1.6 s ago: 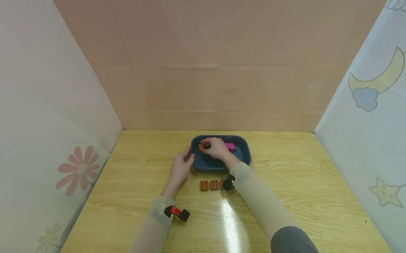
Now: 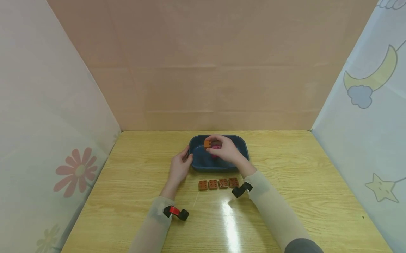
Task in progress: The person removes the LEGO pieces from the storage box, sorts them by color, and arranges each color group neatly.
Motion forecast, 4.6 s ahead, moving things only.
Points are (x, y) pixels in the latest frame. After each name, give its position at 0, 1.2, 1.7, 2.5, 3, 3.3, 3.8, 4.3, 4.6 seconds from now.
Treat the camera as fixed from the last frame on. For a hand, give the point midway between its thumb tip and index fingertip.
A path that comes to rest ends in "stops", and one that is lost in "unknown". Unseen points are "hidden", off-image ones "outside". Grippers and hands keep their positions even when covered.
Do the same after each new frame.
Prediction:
brown LEGO brick: (207, 144) (234, 162) (242, 172) (248, 179) (247, 179) stops
right hand: (209, 146) (237, 164) (246, 175) (252, 181) (251, 183) (249, 184) stops

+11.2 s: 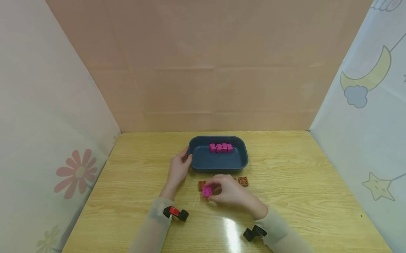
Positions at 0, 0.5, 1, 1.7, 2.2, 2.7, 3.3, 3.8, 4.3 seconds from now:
right hand: (209, 196) (207, 200) (206, 203) (206, 203) (211, 193) (224, 164) (232, 147) stops

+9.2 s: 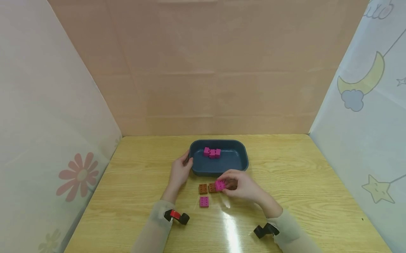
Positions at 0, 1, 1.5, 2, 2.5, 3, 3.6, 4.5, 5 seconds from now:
pink LEGO brick: (220, 186) (216, 199) stops
right hand: (223, 190) (220, 204) (218, 205) (218, 206) (218, 205) (225, 188) (226, 172) (221, 153) (219, 152)

